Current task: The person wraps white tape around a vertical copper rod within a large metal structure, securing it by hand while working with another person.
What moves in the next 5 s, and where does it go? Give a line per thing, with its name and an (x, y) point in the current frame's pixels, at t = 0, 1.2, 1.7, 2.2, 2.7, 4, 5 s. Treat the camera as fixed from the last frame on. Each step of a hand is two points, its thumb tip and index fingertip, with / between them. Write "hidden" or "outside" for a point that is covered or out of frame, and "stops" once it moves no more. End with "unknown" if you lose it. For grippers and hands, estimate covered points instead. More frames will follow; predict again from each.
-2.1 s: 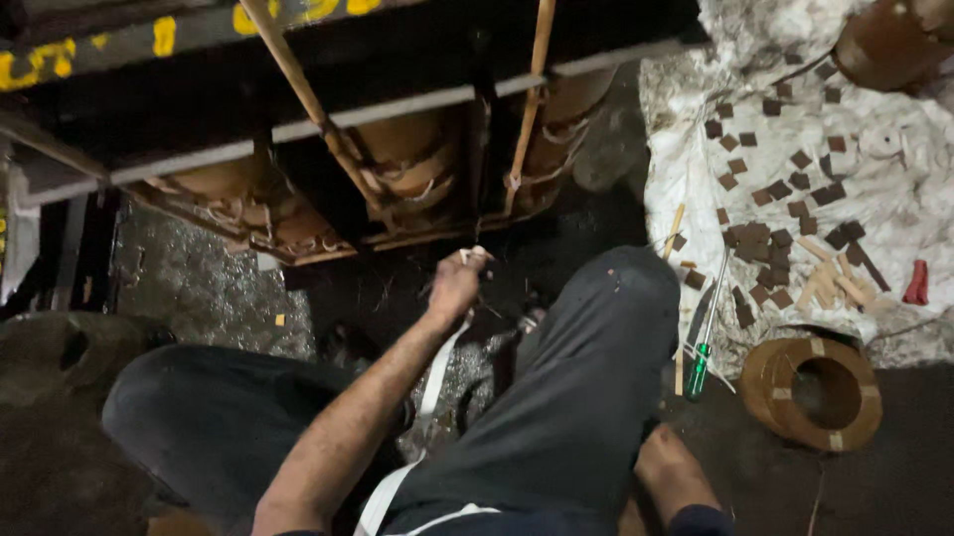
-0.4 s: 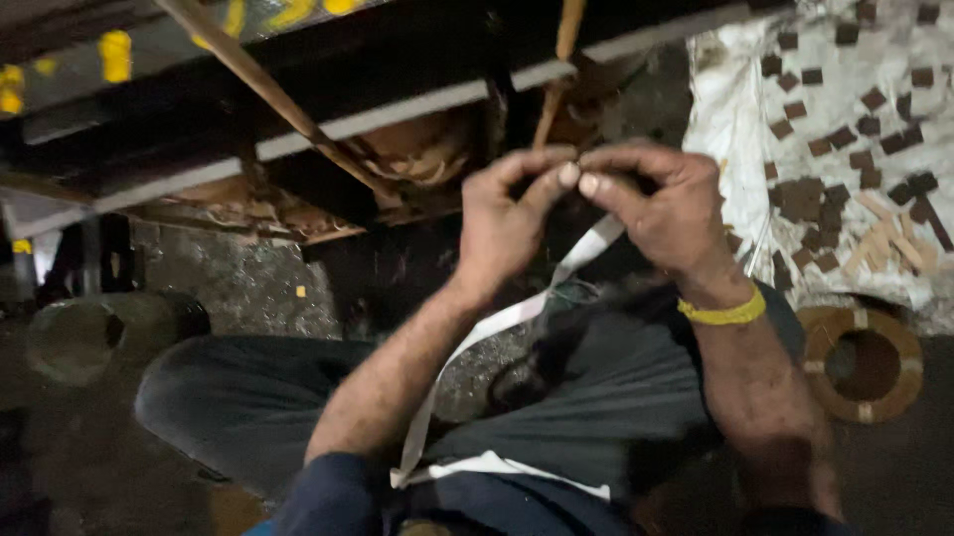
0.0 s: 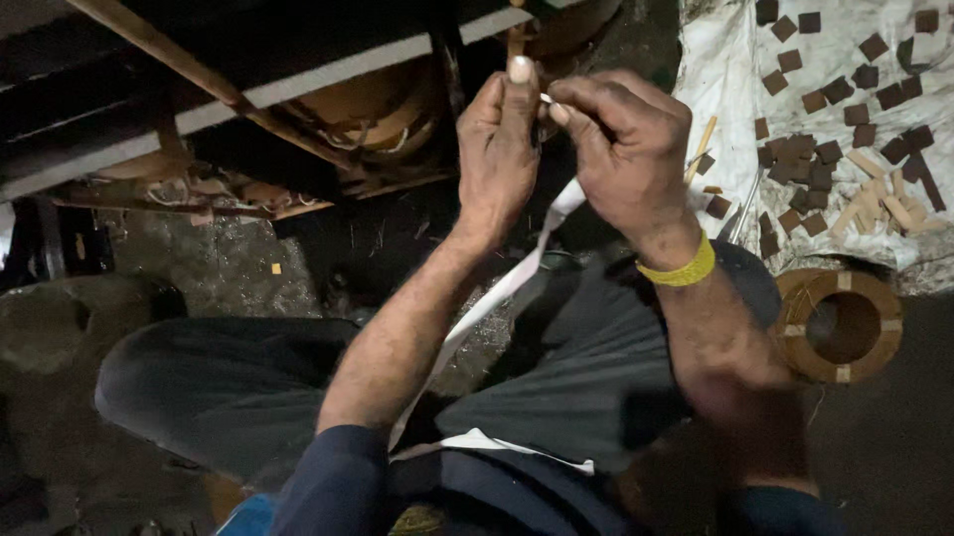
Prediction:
long white cloth tape: (507, 286) (524, 269) (534, 219) (552, 273) (517, 253) (577, 282) (538, 287)
right hand: (559, 102)/(558, 85) (579, 93)/(575, 92) (564, 29)/(574, 12) (603, 19)/outside outside (591, 26)/(597, 57) (591, 86)/(572, 84)

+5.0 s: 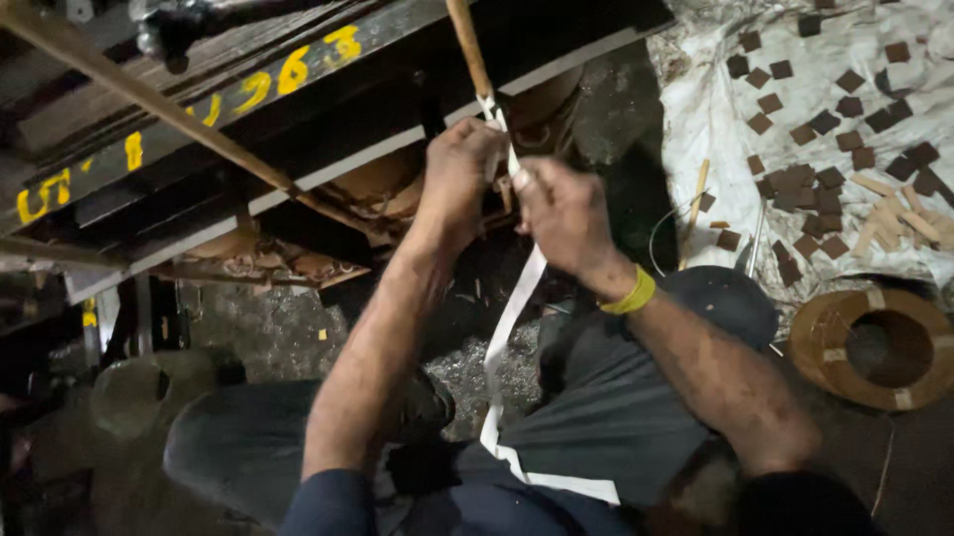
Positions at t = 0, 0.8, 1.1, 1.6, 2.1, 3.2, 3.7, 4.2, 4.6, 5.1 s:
long white cloth tape: (501, 335) (503, 317) (522, 330) (516, 332) (499, 396) (500, 316) (496, 300) (456, 340) (506, 305) (486, 307)
left hand: (495, 125)/(506, 139) (476, 136)/(477, 158) (495, 134)/(496, 152) (503, 134)/(502, 139) (521, 149)/(509, 135) (498, 131)/(505, 127) (496, 140)/(479, 123) (480, 137)/(488, 140) (482, 138)/(486, 161) (500, 119)/(518, 108)
right hand: (522, 167)/(510, 165) (455, 61)/(470, 58) (450, 77)/(470, 65) (457, 81)/(481, 69) (508, 114)/(510, 111) (509, 113)/(512, 102) (505, 120)/(502, 113) (501, 80)/(520, 87) (536, 134)/(541, 129) (503, 150)/(516, 125)

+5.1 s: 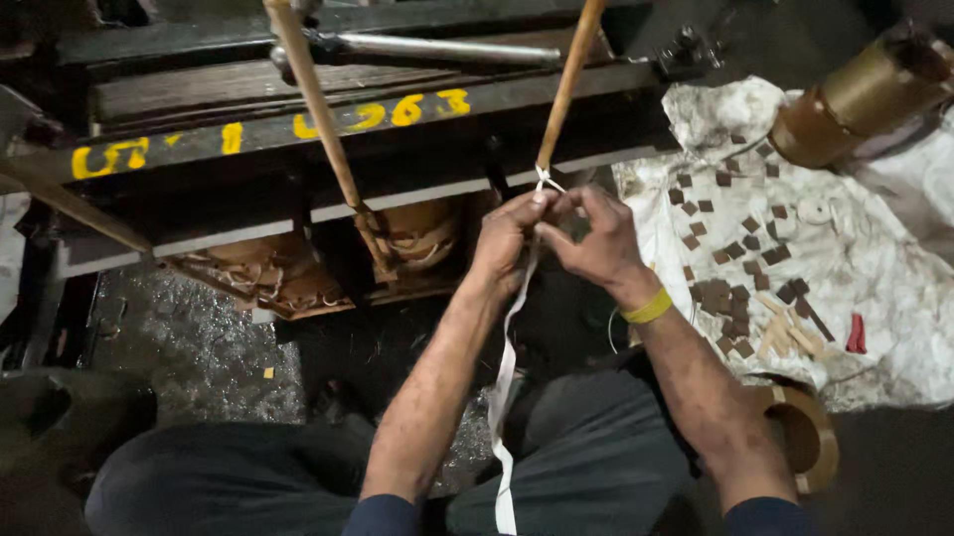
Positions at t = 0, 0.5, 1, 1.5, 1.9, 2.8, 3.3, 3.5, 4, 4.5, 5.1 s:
long white cloth tape: (505, 372) (536, 379) (526, 378) (540, 373) (532, 350) (532, 368) (511, 394) (503, 404) (529, 366) (494, 391) (495, 367)
dark metal scissors: hidden hidden hidden hidden hidden hidden hidden hidden hidden (608, 263) (574, 202)
left hand: (543, 201)/(558, 195) (537, 192)/(547, 197) (523, 204)/(540, 197) (529, 217)/(532, 215) (540, 226)/(536, 219) (523, 208)/(516, 201) unknown
right hand: (546, 228)/(565, 209) (559, 209)/(553, 196) (544, 195)/(553, 180) (556, 204)/(553, 191) (558, 179)/(581, 178) (549, 256)/(559, 247) (552, 384)/(562, 374) (545, 369)/(556, 361) (549, 358)/(559, 353) (597, 277)/(605, 271) (585, 223)/(582, 212)

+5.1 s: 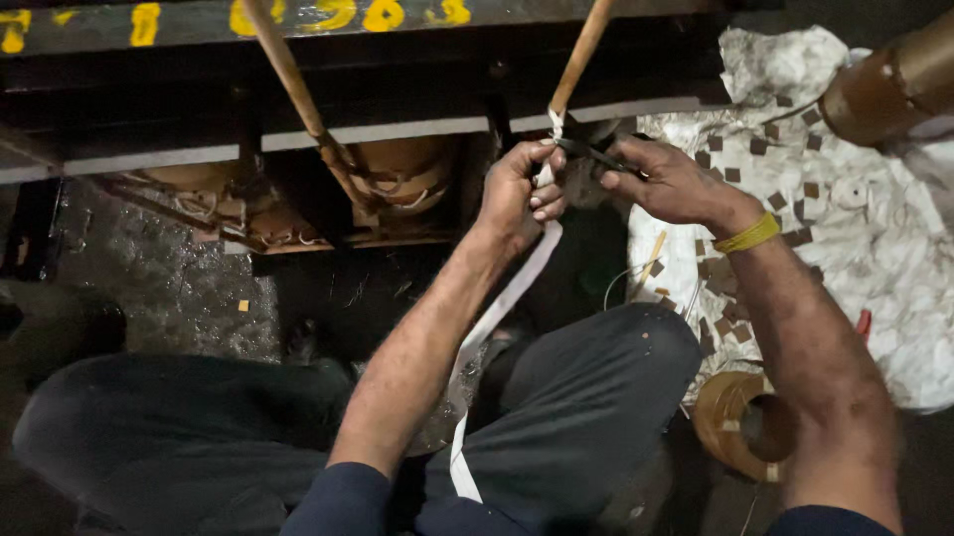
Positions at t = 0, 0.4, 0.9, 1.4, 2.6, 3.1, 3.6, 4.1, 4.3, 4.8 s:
long white cloth tape: (484, 328) (489, 339) (478, 381) (463, 535) (436, 379) (440, 371) (439, 363) (425, 355) (439, 368) (465, 434)
dark metal scissors: (596, 155) (593, 150) (637, 169) hidden hidden hidden hidden hidden hidden hidden
small white tape offcut: hidden hidden hidden (521, 427) (228, 385) stops
left hand: (539, 139)/(549, 160) (542, 138)/(543, 163) (553, 207)/(561, 217) (523, 443)/(526, 423) (230, 382)/(206, 370) (411, 283)/(398, 266) (365, 273)/(359, 265) (350, 261)/(352, 257) (335, 253)/(345, 256) (358, 262)/(363, 261)
right hand: (605, 180)/(603, 167) (594, 182)/(613, 150) (624, 188)/(640, 182) (626, 120)/(649, 100) (389, 278)/(387, 277) (408, 283)/(403, 275) (405, 280)/(405, 276) (399, 283)/(385, 279) (399, 282)/(387, 282) (390, 320)/(395, 295)

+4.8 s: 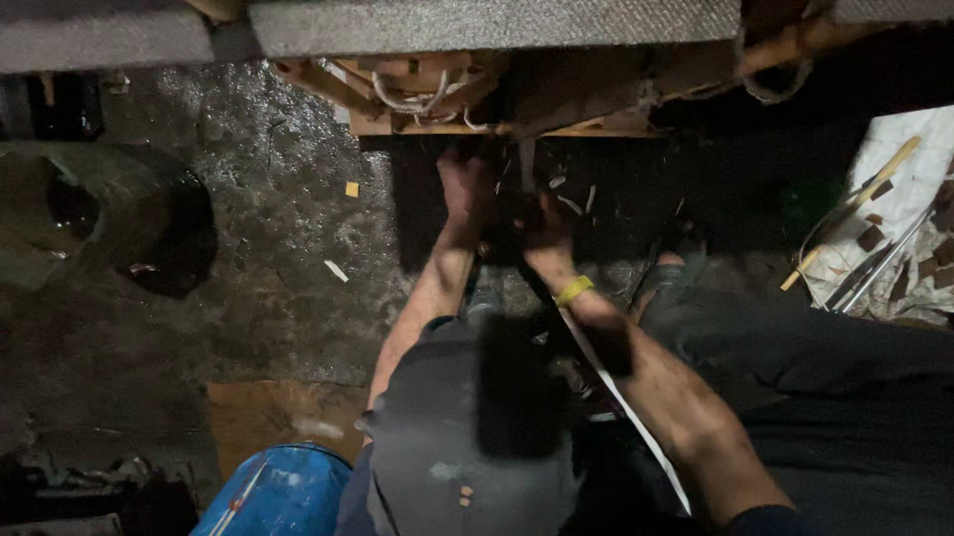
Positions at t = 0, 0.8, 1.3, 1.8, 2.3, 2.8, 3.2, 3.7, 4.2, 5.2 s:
long white cloth tape: (604, 375) (603, 379) (598, 364) (608, 373) (583, 333) (566, 334) (556, 332) (545, 277) (547, 274) (530, 272)
left hand: (489, 142)/(493, 140) (514, 172)/(513, 148) (518, 182)/(507, 160) (497, 174)/(499, 168) (515, 182)/(508, 161) (483, 172)/(485, 155) (474, 173)/(481, 160) (488, 189)/(497, 168) (495, 198)/(494, 154) (467, 161)/(475, 145)
right hand: (516, 221)/(528, 190) (507, 194)/(505, 188) (504, 215)/(508, 215) (514, 232)/(524, 239) (497, 142)/(504, 146) (513, 163)/(516, 155) (500, 195)/(500, 184) (512, 164)/(502, 168) (524, 178)/(523, 167) (523, 190)/(517, 179)

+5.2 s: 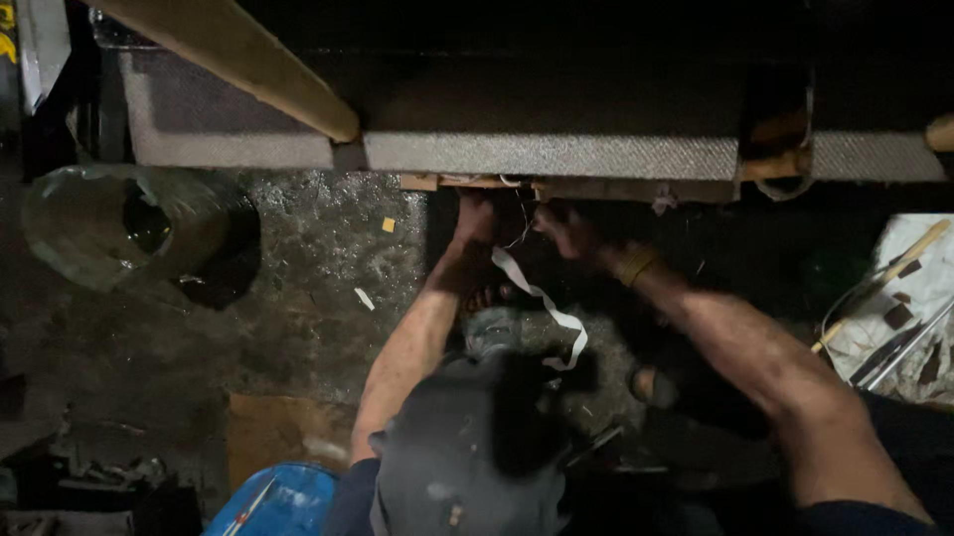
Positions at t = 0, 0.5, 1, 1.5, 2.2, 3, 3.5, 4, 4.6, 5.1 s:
long white cloth tape: (549, 307) (538, 304) (544, 309) (557, 314) (556, 309) (559, 299) (547, 275) (528, 301) (545, 305) (535, 305)
dark metal scissors: hidden hidden hidden hidden hidden hidden hidden hidden (577, 283) (565, 218)
left hand: (494, 198)/(503, 184) (510, 204)/(519, 206) (510, 204)/(520, 200) (518, 206)/(536, 205) (515, 207)/(516, 198) (509, 203)/(507, 190) (531, 175)/(523, 169) (525, 196)/(522, 186) (511, 206)/(512, 195) (504, 204)/(510, 200)
right hand: (547, 227)/(542, 217) (521, 230)/(531, 213) (539, 223)/(537, 203) (534, 211)/(534, 203) (542, 209)/(537, 198) (551, 239)/(546, 229) (606, 261)/(602, 251) unknown

